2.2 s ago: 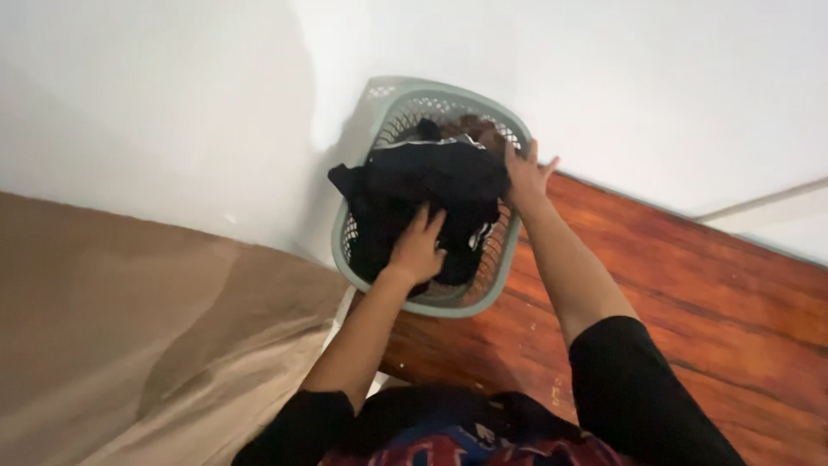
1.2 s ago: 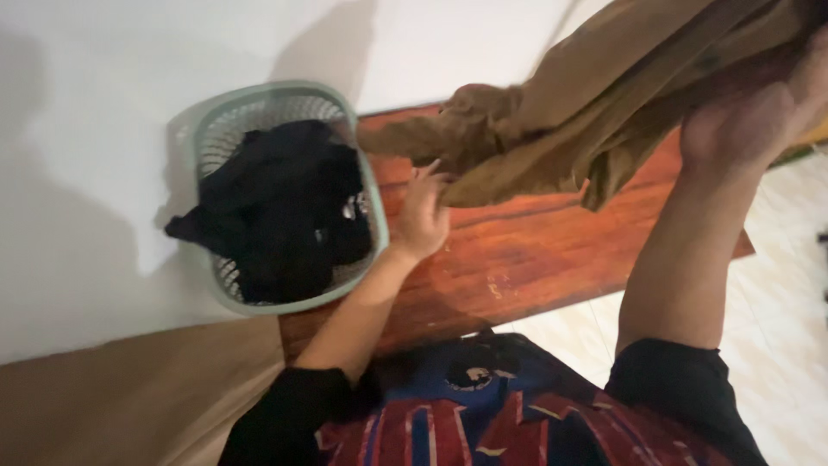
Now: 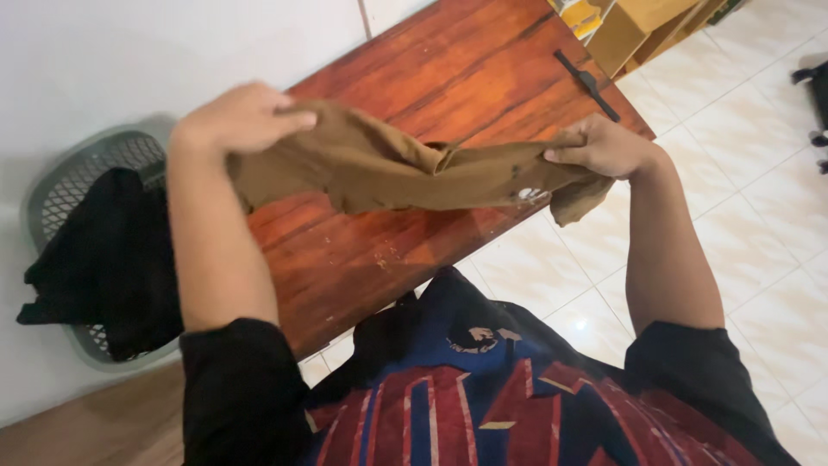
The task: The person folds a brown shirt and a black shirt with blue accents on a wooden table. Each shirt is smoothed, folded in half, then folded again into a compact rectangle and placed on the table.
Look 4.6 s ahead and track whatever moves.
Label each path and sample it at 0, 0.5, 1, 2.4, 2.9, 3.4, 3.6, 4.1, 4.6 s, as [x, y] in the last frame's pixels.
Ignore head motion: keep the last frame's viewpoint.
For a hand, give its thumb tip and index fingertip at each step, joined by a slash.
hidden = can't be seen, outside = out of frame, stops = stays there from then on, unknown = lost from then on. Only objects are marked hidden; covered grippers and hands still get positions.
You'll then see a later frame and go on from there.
brown t-shirt: [408, 168] [431, 151] [434, 157] [441, 170] [452, 187] [443, 186] [448, 186] [417, 158] [425, 165]
left hand: [302, 116]/[286, 128] [426, 183]/[421, 154] [427, 193]/[422, 162] [368, 190]/[363, 182] [398, 241]/[389, 187] [319, 171]/[315, 185] [267, 153]/[286, 168] [372, 191]/[363, 180] [414, 216]/[421, 210]
right hand: [551, 155]/[553, 157] [459, 200]/[463, 170] [457, 206]/[463, 174] [460, 214]/[464, 182] [525, 188]/[546, 170] [586, 159]/[568, 156] [636, 119]/[605, 121] [521, 112]/[516, 109] [482, 210]/[487, 216]

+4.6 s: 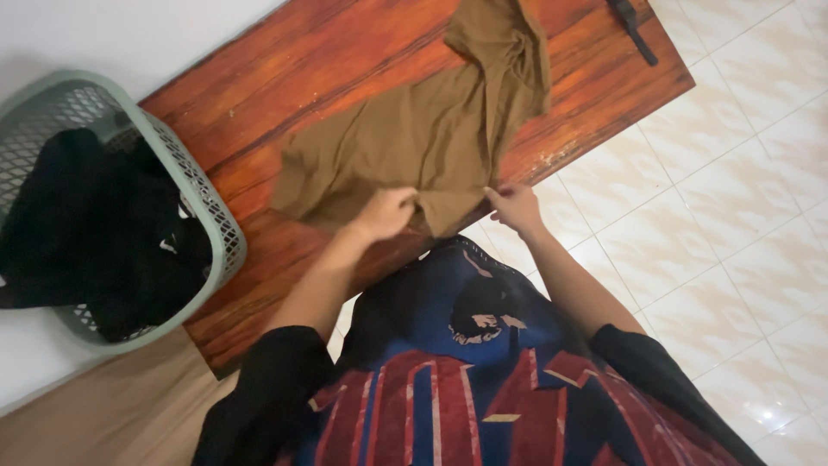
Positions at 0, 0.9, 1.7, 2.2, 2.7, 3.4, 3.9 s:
brown t-shirt: [427, 140] [423, 123] [412, 136] [420, 150] outside [422, 89] [414, 97]
left hand: [414, 204]/[422, 196] [397, 218]/[382, 173] [343, 238]/[341, 226] [330, 226]/[335, 214] [186, 3]/outside [329, 202]/[329, 180] [327, 203]/[312, 188]
right hand: [489, 192]/[493, 197] [529, 175]/[578, 165] [544, 175]/[530, 170] [535, 203]/[527, 203] unknown

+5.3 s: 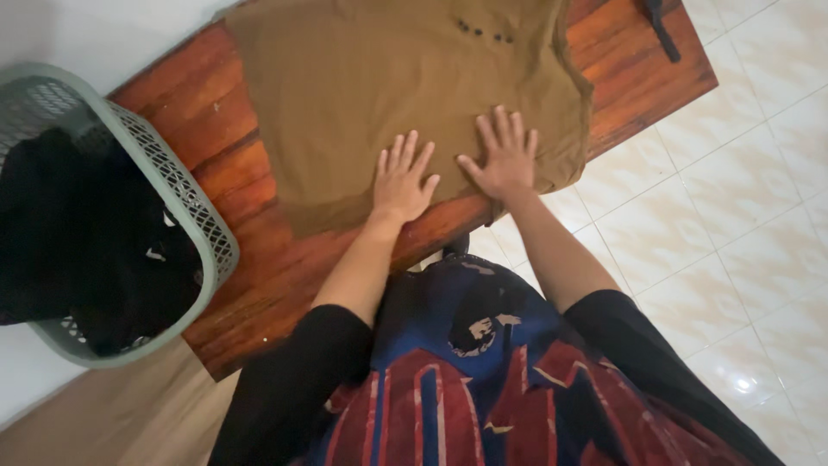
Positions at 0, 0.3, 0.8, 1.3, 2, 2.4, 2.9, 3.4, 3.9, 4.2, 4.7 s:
brown t-shirt: [411, 93] [417, 95] [414, 100] [416, 99] [424, 98] [421, 99] [421, 100] [423, 99] [433, 99] [423, 94] [417, 91]
left hand: [432, 177]/[426, 142] [377, 185]/[348, 146] [312, 181]/[266, 174] [303, 180]/[289, 179] [310, 176]/[284, 172] [293, 173]/[286, 181] [320, 186]/[306, 184] [329, 215]/[310, 199] [336, 197]/[328, 193] [332, 205]/[321, 198] [312, 257]/[308, 260]
right hand: [464, 158]/[484, 118] [522, 136]/[561, 96] [527, 138]/[561, 101] [526, 134]/[559, 99] [527, 136]/[560, 101] [527, 136]/[559, 101] [527, 135]/[559, 101] [526, 134]/[558, 100] [530, 131]/[563, 95] [531, 126]/[562, 91] [531, 122]/[561, 87]

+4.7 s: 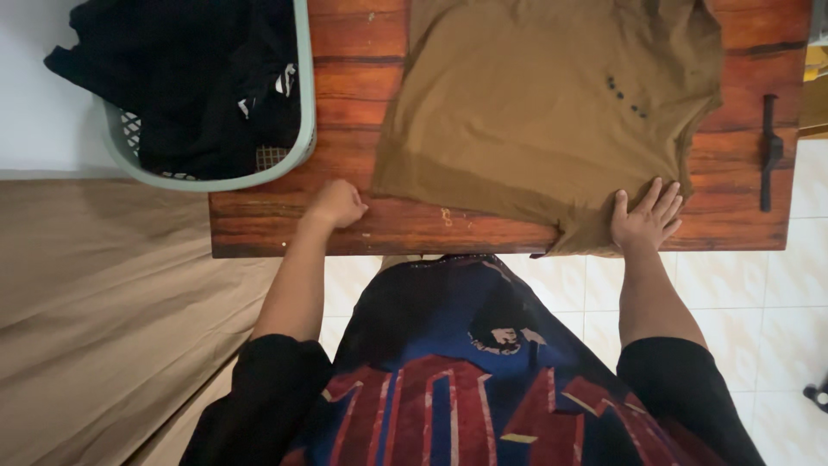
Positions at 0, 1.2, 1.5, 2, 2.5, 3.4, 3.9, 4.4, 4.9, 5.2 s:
brown t-shirt: [543, 110] [542, 116] [541, 115] [545, 125] [537, 113] [533, 123] [523, 102] [526, 107] [525, 108] [528, 117]
left hand: [364, 199]/[359, 200] [371, 136]/[362, 119] [430, 165]/[427, 134] [446, 175]/[442, 130] [441, 198]/[447, 138] [410, 195]/[420, 189] [399, 120]/[390, 99] [385, 162]/[378, 93] [509, 169]/[521, 155] [571, 223]/[595, 203]
right hand: [620, 193]/[661, 179] [619, 198]/[662, 183] [621, 198]/[664, 183] [574, 206]/[606, 178] [619, 219]/[672, 215] [670, 257]/[648, 245] [717, 147]/[694, 137] [656, 208]/[672, 201] [608, 204]/[638, 189] [603, 206]/[637, 189]

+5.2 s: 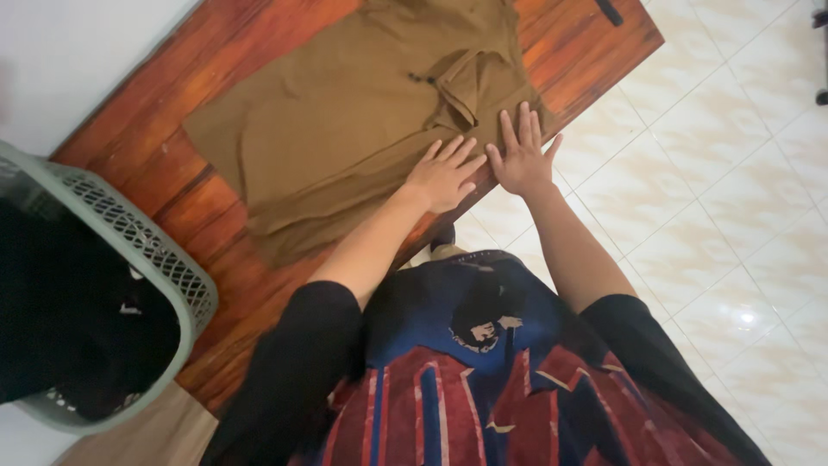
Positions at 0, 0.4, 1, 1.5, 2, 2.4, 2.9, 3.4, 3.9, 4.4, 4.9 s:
brown t-shirt: [369, 123] [367, 114] [370, 90] [379, 86] [383, 80] [384, 90] [386, 103] [359, 110] [356, 112] [364, 108] [356, 90]
left hand: [471, 184]/[478, 152] [435, 131]/[421, 84] [450, 146]/[457, 104] [454, 144]/[458, 103] [439, 68]/[434, 61] [452, 143]/[460, 140] [421, 183]/[413, 145] [328, 203]/[296, 169] [326, 211]/[297, 178] [222, 145]/[214, 150] [233, 113]/[211, 88]
right hand: [488, 148]/[506, 112] [490, 147]/[508, 111] [480, 52]/[483, 31] [478, 33]/[495, 4] [514, 54]/[507, 46] [541, 134]/[536, 130] [470, 132]/[481, 98] [463, 130]/[487, 84] [473, 131]/[501, 81] [386, 163]/[391, 120] [366, 175]/[372, 127]

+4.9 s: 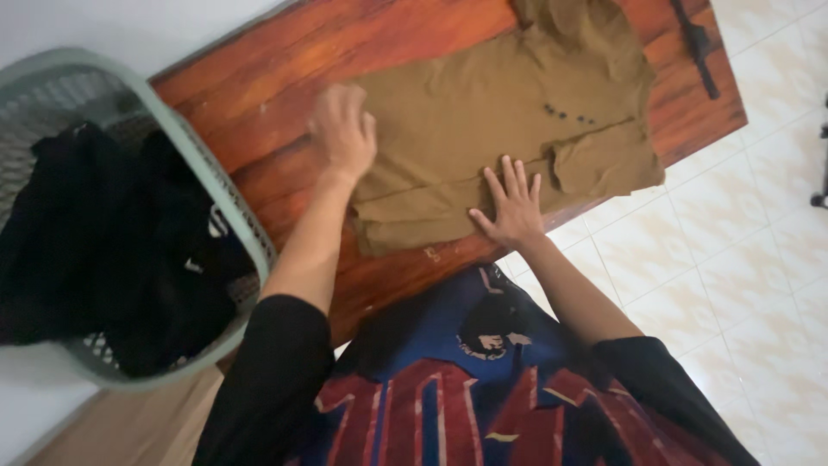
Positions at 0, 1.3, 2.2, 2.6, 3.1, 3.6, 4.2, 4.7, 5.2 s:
brown t-shirt: [492, 132] [494, 124] [498, 156] [495, 162] [497, 154] [507, 168] [502, 166] [495, 159] [498, 157]
left hand: [369, 121]/[356, 93] [359, 82]/[362, 78] [374, 176]/[377, 177] [381, 205]/[378, 192] [388, 196]/[386, 181] [560, 231]/[581, 200] [561, 134]/[552, 136] [551, 149]/[542, 121] [562, 169]/[567, 135]
right hand: [471, 211]/[490, 167] [625, 60]/[634, 51] [642, 123]/[646, 107] [593, 82]/[627, 50] [636, 141]/[638, 130] [624, 215]/[634, 208] [630, 149]/[635, 150] [609, 156]/[624, 120] [583, 154]/[598, 124]

